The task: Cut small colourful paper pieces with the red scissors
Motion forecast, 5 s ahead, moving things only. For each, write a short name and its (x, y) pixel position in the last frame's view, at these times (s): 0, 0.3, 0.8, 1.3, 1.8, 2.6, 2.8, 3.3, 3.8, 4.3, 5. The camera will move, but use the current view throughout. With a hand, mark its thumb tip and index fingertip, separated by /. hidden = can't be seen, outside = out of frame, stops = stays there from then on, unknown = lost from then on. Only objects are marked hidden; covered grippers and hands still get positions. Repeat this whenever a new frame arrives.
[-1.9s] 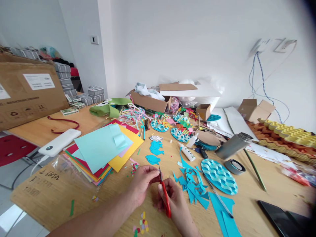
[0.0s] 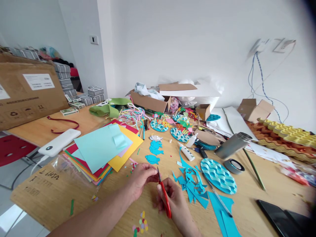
red-handled scissors: (164, 192) (164, 192) (164, 192) (164, 192) (164, 192) (164, 193) (165, 193) (164, 193) (164, 192) (177, 185) (180, 185)
small lilac paper piece: (157, 171) (158, 171) (158, 171) (158, 171) (157, 171) (158, 172) (158, 172) (158, 172) (158, 171) (159, 174) (153, 205)
left hand: (159, 171)/(158, 173) (159, 171)/(158, 174) (158, 172)/(158, 173) (158, 171)/(157, 173) (158, 172)/(158, 174) (158, 172)/(157, 173) (158, 172)/(157, 173) (158, 172)/(158, 174) (159, 172)/(158, 173) (159, 176)/(158, 177) (150, 201)/(157, 203)
right hand: (155, 185)/(162, 192) (156, 185)/(162, 191) (157, 185)/(162, 192) (156, 185)/(162, 192) (155, 186)/(161, 192) (155, 186)/(161, 192) (155, 185)/(161, 192) (156, 186)/(162, 192) (156, 185)/(162, 192) (171, 176)/(173, 184) (175, 175)/(176, 183)

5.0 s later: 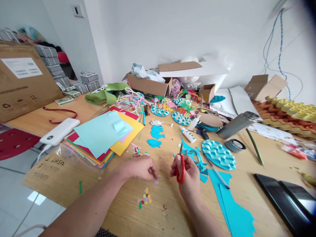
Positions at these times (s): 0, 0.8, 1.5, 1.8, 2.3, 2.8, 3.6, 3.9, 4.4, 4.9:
red-handled scissors: (181, 165) (180, 164) (165, 168) (169, 166) (170, 167) (170, 166) (172, 167) (171, 167) (177, 162) (179, 159)
small green paper piece: hidden hidden hidden hidden hidden hidden hidden hidden (164, 152) (169, 158)
left hand: (153, 179)/(159, 181) (151, 178)/(157, 179) (145, 147)/(146, 147) (145, 156)/(144, 159) (142, 159)/(143, 160) (143, 156)/(143, 158) (145, 157)/(145, 159) (145, 156)/(145, 159) (163, 151)/(162, 153) (167, 156)/(168, 159)
right hand: (177, 156)/(178, 163) (176, 157)/(177, 164) (161, 166)/(165, 169) (164, 163)/(170, 166) (164, 162)/(171, 167) (164, 163)/(170, 166) (166, 162)/(170, 165) (166, 162)/(170, 165) (171, 158)/(175, 159) (173, 156)/(178, 156)

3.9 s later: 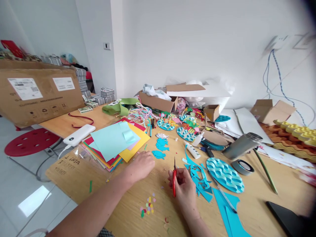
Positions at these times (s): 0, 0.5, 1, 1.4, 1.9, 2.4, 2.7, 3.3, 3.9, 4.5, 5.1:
red-handled scissors: (174, 178) (180, 173) (182, 171) (182, 172) (180, 172) (174, 178) (174, 177) (176, 176) (173, 179) stops
small green paper piece: hidden (168, 163) (173, 169) (172, 170) (171, 168) (171, 158) (171, 160) (171, 163) (170, 160) stops
left hand: (149, 166)/(150, 168) (167, 162)/(166, 164) (171, 168)/(171, 171) (171, 169)/(171, 171) (170, 168)/(169, 169) (170, 158)/(168, 159) (171, 160)/(169, 161) (171, 162)/(169, 163) (170, 160)/(169, 162) stops
right hand: (169, 172)/(173, 176) (174, 168)/(178, 170) (176, 168)/(181, 169) (175, 168)/(181, 169) (175, 167)/(178, 171) (169, 170)/(171, 176) (169, 169)/(172, 176) (170, 169)/(173, 174) (168, 169)/(170, 176) stops

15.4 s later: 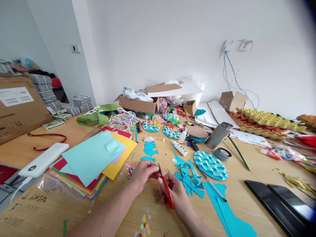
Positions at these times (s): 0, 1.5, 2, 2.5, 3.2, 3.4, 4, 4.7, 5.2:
red-handled scissors: (166, 188) (166, 187) (166, 187) (166, 188) (166, 188) (166, 188) (167, 188) (166, 187) (174, 181)
small green paper piece: (159, 169) (159, 167) (159, 168) (159, 168) (159, 168) (159, 168) (159, 169) (159, 168) (160, 177)
left hand: (160, 168)/(158, 169) (159, 166)/(158, 168) (160, 168)/(158, 169) (160, 168)/(158, 169) (159, 168)/(158, 169) (159, 168)/(158, 169) (160, 168)/(158, 169) (159, 167)/(158, 168) (160, 180)/(159, 180)
right hand: (158, 179)/(164, 185) (157, 179)/(164, 186) (157, 180)/(164, 186) (157, 180)/(164, 186) (157, 180)/(164, 186) (157, 179)/(164, 186) (158, 179)/(163, 186) (157, 180)/(164, 186) (166, 173)/(170, 180)

